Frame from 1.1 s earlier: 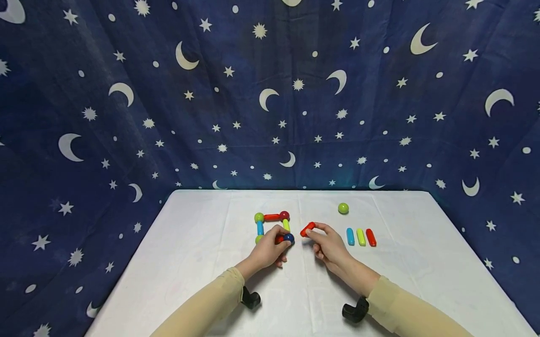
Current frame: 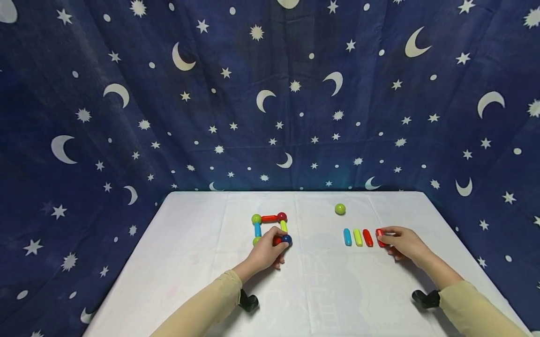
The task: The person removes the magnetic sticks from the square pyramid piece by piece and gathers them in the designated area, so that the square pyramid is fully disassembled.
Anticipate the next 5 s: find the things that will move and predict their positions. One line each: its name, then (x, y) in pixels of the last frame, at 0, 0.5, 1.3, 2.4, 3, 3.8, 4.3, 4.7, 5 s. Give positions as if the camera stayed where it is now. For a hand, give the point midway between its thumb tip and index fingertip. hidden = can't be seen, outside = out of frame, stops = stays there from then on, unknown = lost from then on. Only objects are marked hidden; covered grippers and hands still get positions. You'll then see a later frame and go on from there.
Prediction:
dark blue magnetic ball: (287, 241) (287, 240) (286, 241) (291, 240) (294, 240) stops
green magnetic ball: (256, 241) (256, 241) (256, 241) (265, 248) hidden hidden hidden hidden hidden
left hand: (290, 242) (290, 242) (289, 241) (278, 248) (288, 246) (291, 245) (291, 246) (290, 246) (287, 256)
right hand: (384, 237) (383, 236) (388, 230) (305, 238) (297, 242) stops

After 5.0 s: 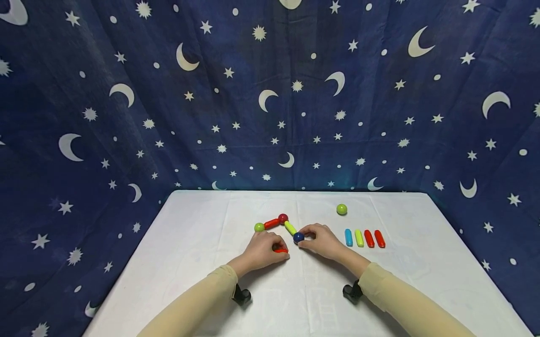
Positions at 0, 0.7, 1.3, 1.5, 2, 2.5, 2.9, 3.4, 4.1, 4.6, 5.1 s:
dark blue magnetic ball: (299, 238) (299, 236) (299, 236) (299, 236) (297, 239) (293, 235) (289, 236) (289, 236) (290, 237) (295, 227) (354, 199)
yellow magnetic stick: (290, 227) (290, 226) (290, 226) (291, 226) (289, 231) (280, 236) (277, 236) stops
red magnetic ball: (283, 218) (283, 218) (283, 218) (283, 218) hidden hidden hidden hidden hidden hidden (262, 235)
red magnetic stick: (272, 224) (272, 224) (272, 224) (272, 224) (265, 237) (258, 251) stops
green magnetic ball: (259, 227) (259, 227) (259, 227) (259, 227) (256, 244) (254, 261) (252, 265) stops
green magnetic ball: hidden hidden (266, 253) (267, 252) (263, 259) (278, 279) stops
red magnetic stick: (281, 250) (274, 252) (278, 251) (279, 250) (277, 256) (287, 267) stops
left hand: (288, 255) (282, 258) (279, 255) (280, 253) (289, 232) (282, 240) (285, 239) (284, 239) (284, 240) (283, 243) (277, 239)
right hand: (300, 240) (299, 238) (299, 238) (299, 238) (297, 241) (293, 237) (290, 237) (290, 237) (291, 238) (297, 228) (358, 200)

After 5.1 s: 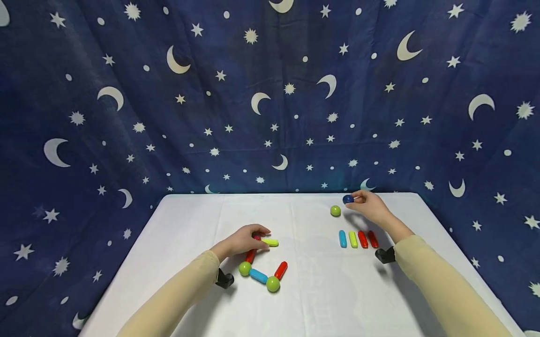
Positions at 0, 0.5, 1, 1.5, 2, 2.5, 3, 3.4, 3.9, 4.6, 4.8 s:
yellow magnetic stick: (270, 242) (270, 242) (270, 242) (270, 242) (270, 242) (270, 242) (283, 247) (282, 247) (282, 247) (302, 231) (334, 221)
red magnetic ball: (256, 238) (255, 240) (256, 240) (256, 241) (256, 240) (255, 240) (269, 240) stops
right hand: (351, 201) (352, 211) (351, 212) (351, 211) (352, 210) (354, 202) (297, 237) (283, 251) (283, 251) (305, 233) (336, 222)

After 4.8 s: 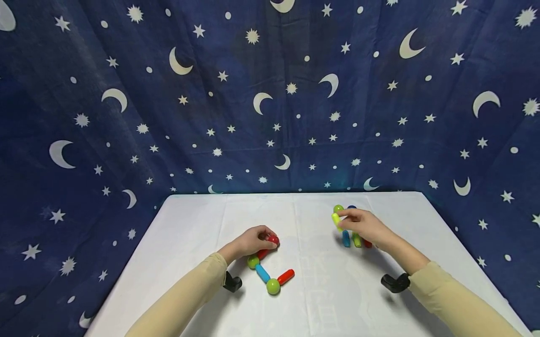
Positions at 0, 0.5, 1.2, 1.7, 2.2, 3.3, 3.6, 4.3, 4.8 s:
yellow magnetic stick: (337, 221) (388, 235) (387, 239) stops
red magnetic ball: (273, 241) (273, 241) (273, 241) (273, 241) (274, 241) (291, 246) (291, 247) (292, 247) (328, 214)
red magnetic stick: (263, 253) (263, 253) (263, 253) (263, 253) (266, 250) (277, 247) stops
green magnetic ball: (254, 262) (254, 262) (254, 262) (254, 262) (253, 265) (264, 245) stops
light blue magnetic stick: (262, 274) (262, 274) (262, 274) (262, 274) (262, 274) (261, 263) stops
green magnetic ball: (273, 286) (273, 286) (273, 286) (273, 286) (273, 286) (258, 278) stops
red magnetic stick: (286, 276) (286, 276) (286, 276) (286, 276) (286, 276) (274, 281) stops
right hand: (339, 221) (392, 233) (390, 237) (392, 237) (385, 218) (290, 247) (291, 249) (292, 249) (330, 214)

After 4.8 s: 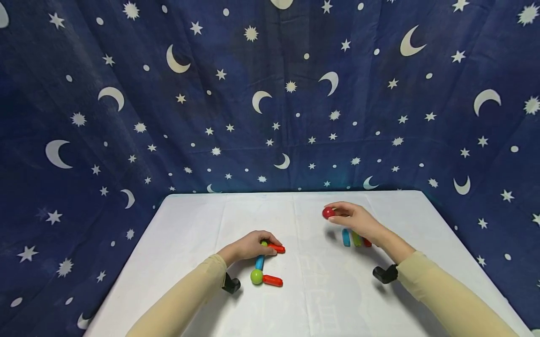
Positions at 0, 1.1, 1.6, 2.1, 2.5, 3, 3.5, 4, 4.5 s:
red magnetic ball: (328, 213) (365, 210) stops
red magnetic stick: (277, 248) (277, 248) (277, 248) (277, 249) (276, 249) (277, 249) (287, 250) stops
green magnetic ball: (264, 244) (264, 245) (264, 244) (264, 244) (263, 245) (263, 246) (277, 243) stops
left hand: (281, 252) (280, 251) (280, 251) (280, 252) (278, 247) (267, 243) (282, 244) stops
right hand: (330, 214) (369, 211) (369, 210) (369, 209) (374, 199) (324, 211) (288, 252) stops

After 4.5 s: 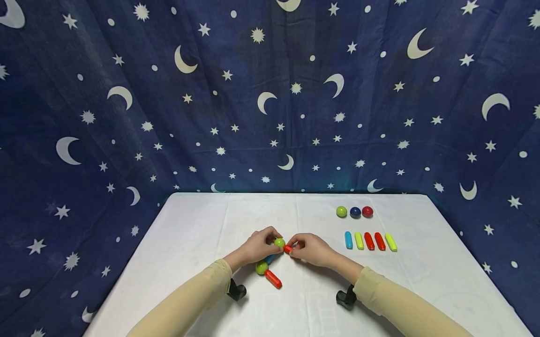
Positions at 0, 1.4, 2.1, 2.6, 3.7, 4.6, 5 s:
red magnetic stick: (290, 250) (403, 241) stops
green magnetic ball: (279, 243) (280, 245) (280, 244) (280, 245) (296, 254) (301, 248) (332, 224)
light blue magnetic stick: (270, 258) (270, 258) (271, 259) (272, 254) (282, 252) stops
green magnetic ball: (262, 268) (262, 268) (262, 268) (262, 268) (270, 249) stops
red magnetic stick: (273, 279) (273, 279) (273, 279) (273, 279) (263, 268) stops
left hand: (284, 246) (284, 246) (284, 246) (280, 250) (288, 254) stops
right hand: (290, 253) (406, 237) (407, 240) (414, 231) (297, 256) (303, 250) (335, 225)

